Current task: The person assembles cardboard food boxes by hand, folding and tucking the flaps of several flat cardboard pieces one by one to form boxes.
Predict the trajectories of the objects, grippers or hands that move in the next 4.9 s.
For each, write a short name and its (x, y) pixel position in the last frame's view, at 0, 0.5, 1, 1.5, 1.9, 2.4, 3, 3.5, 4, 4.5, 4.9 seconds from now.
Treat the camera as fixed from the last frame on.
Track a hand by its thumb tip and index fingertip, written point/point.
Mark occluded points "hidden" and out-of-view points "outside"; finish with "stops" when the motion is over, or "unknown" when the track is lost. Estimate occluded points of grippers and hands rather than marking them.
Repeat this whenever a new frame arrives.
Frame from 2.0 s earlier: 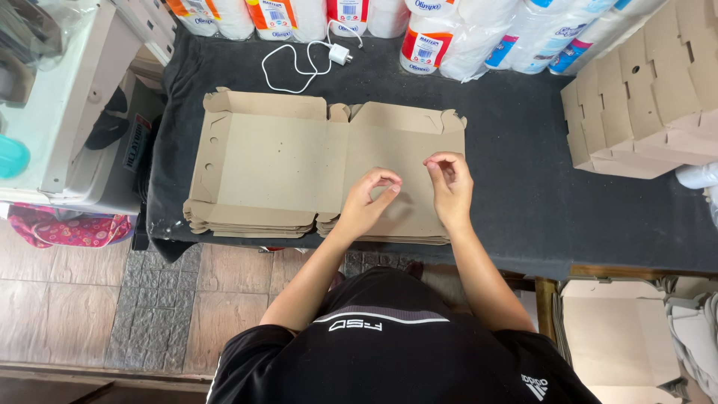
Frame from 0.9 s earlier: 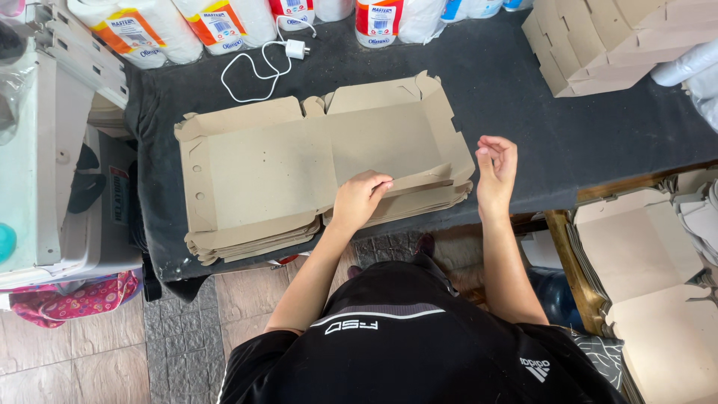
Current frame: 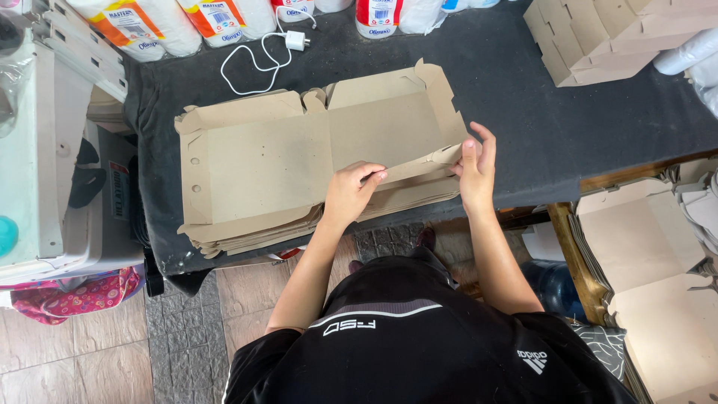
brown cardboard food box: (328, 148) (326, 149) (326, 158) (330, 161) (347, 149) (361, 132) (368, 111) (373, 86) (366, 117) (370, 115) (370, 124)
left hand: (382, 174)/(388, 170) (383, 178)/(388, 174) (386, 197)/(390, 192) (395, 214)/(399, 210) (412, 200)/(416, 196) (422, 175)/(424, 173) (434, 161)/(430, 156) (378, 131)/(381, 125) (327, 114)/(287, 85) (331, 144)/(300, 117) (336, 159)/(304, 125)
right hand: (473, 144)/(475, 128) (445, 155)/(464, 131) (460, 139)/(459, 127) (444, 92)/(444, 89) (461, 72)/(455, 64) (457, 43)/(454, 48) (472, 21)/(478, 10) (495, 34)/(499, 5) (501, 79)/(498, 61) (432, 94)/(419, 82) (380, 101)/(369, 94)

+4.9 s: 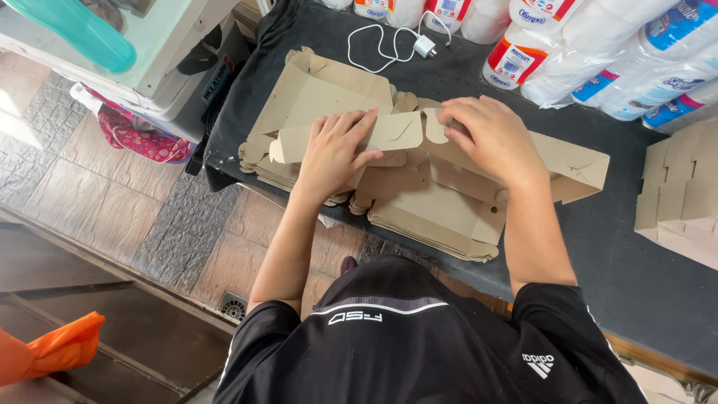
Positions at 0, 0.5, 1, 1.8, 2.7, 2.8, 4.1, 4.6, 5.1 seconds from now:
brown cardboard food box: (426, 144) (427, 148) (421, 150) (412, 148) (430, 147) (431, 144) (392, 170) stops
left hand: (381, 154)/(374, 111) (397, 154)/(384, 112) (406, 149)/(390, 109) (353, 149)/(319, 110) (305, 156)/(301, 137) (315, 158)/(301, 139) (321, 181)/(311, 154) (328, 173)/(300, 135) (334, 175)/(308, 130)
right hand: (449, 130)/(444, 119) (436, 137)/(438, 126) (427, 134)/(435, 125) (418, 126)/(409, 110) (319, 124)/(300, 116) (318, 119)/(296, 113) (321, 115)/(300, 133) (309, 141)/(299, 130) (313, 145)/(299, 131)

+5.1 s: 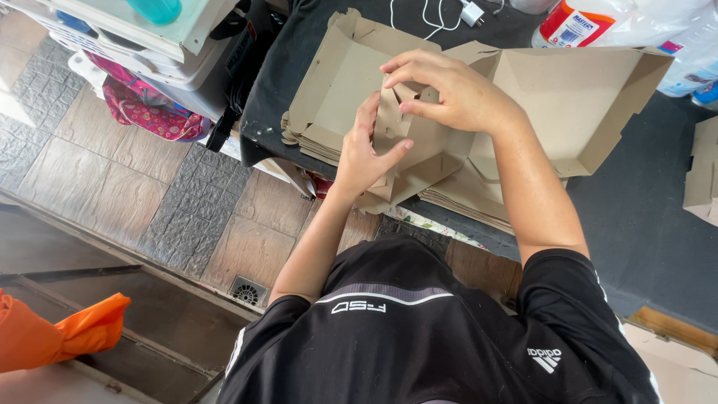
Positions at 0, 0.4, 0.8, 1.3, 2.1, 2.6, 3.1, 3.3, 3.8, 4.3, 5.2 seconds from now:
brown cardboard food box: (482, 135) (497, 118) (488, 105) (485, 102) (485, 104) (476, 108) (453, 112) (452, 111) (451, 110) (446, 106) (435, 101)
left hand: (408, 143)/(378, 94) (408, 142)/(375, 87) (418, 116)/(386, 64) (426, 104)/(390, 60) (423, 109)/(389, 66) (405, 101)/(371, 67) (360, 95)/(337, 75) (346, 107)/(329, 88) (370, 182)/(356, 153) (392, 182)/(373, 153) (372, 138)/(371, 142)
right hand: (402, 106)/(388, 90) (417, 108)/(415, 82) (397, 210)/(404, 192) (407, 192)/(413, 194) (406, 184)/(409, 169) (418, 189)/(423, 175) (463, 184)/(461, 185) (464, 179)/(469, 175) (477, 161)/(476, 164) (463, 157)/(476, 151) (430, 143)/(446, 133)

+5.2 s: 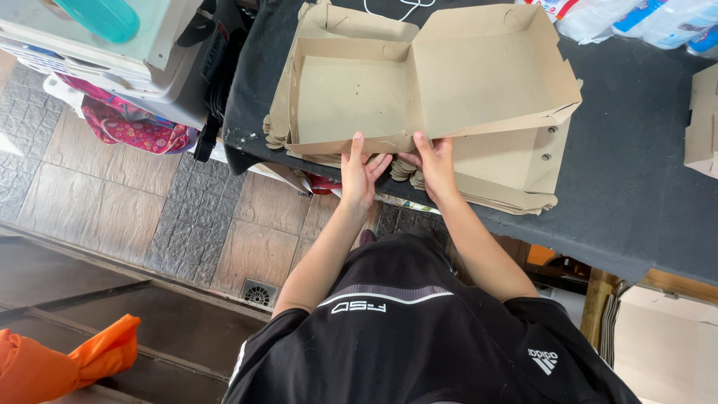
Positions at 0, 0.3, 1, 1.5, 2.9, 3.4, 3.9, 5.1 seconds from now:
brown cardboard food box: (417, 88) (420, 87) (416, 98) (405, 93) (439, 85) (440, 85) (454, 74) (469, 83)
left hand: (357, 134)/(357, 136) (366, 135)/(361, 138) (374, 147)/(346, 139) (361, 149)/(303, 134) (386, 141)/(379, 130) (389, 145)/(384, 134) (442, 143)/(453, 130) (423, 103)/(420, 70)
right hand: (417, 132)/(432, 118) (406, 137)/(428, 121) (431, 152)/(447, 135) (531, 143)/(553, 133) (502, 131)/(534, 105) (492, 129)/(527, 100) (478, 141)/(506, 105) (471, 168)/(495, 142)

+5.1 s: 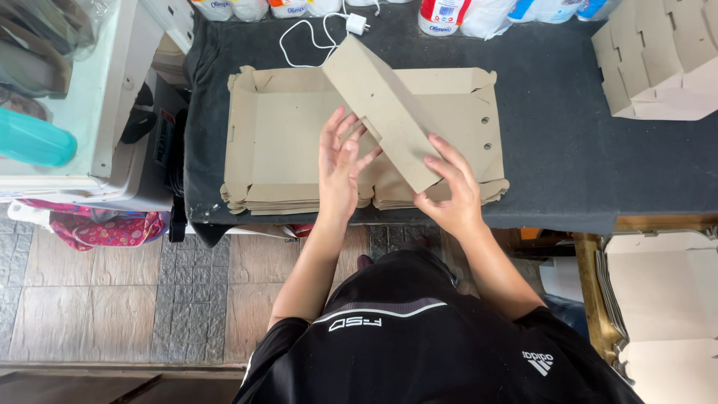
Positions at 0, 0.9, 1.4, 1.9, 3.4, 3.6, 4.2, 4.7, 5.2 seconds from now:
brown cardboard food box: (384, 112) (499, 111) (559, 118) (635, 161) (688, 161) stops
brown cardboard food box: (365, 146) (365, 146) (365, 146) (365, 146) (365, 146) (365, 146) (365, 146) (361, 132) (364, 131)
left hand: (350, 140)/(342, 110) (414, 107)/(403, 108) (476, 108)/(464, 102) (594, 123)/(575, 110) (652, 182)/(654, 159) (614, 181)/(619, 165) (467, 203)/(479, 173) (459, 173)/(459, 174) (456, 188)/(462, 183)
right hand: (415, 183)/(425, 155) (508, 185)/(498, 157) (610, 171)/(619, 173) (654, 215)/(654, 218) (709, 210)/outside (701, 190)/outside (550, 171)/(555, 165) (512, 183)/(517, 177) (495, 187)/(505, 179)

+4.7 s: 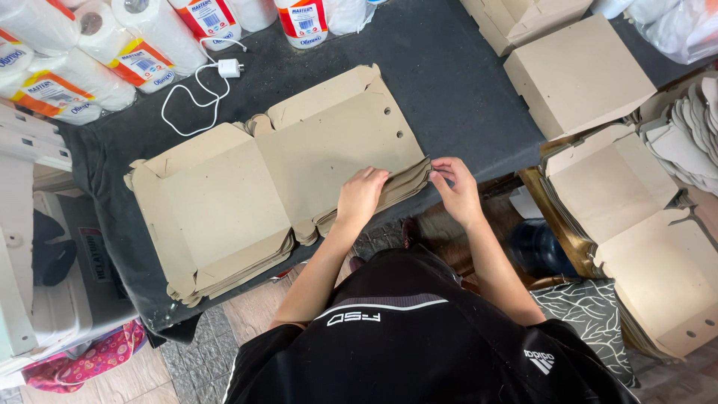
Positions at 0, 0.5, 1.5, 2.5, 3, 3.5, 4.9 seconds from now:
left hand: (385, 179)/(386, 178) (389, 193)/(391, 186) (387, 190)/(385, 188) (404, 179)/(395, 158) (391, 199)/(380, 187) (395, 215)/(384, 206) (330, 207)/(318, 199)
right hand: (432, 173)/(434, 164) (419, 182)/(425, 171) (399, 173)/(398, 158) (396, 165)/(403, 159) (389, 87)/(379, 97) (322, 48)/(308, 70) (367, 122)/(358, 117)

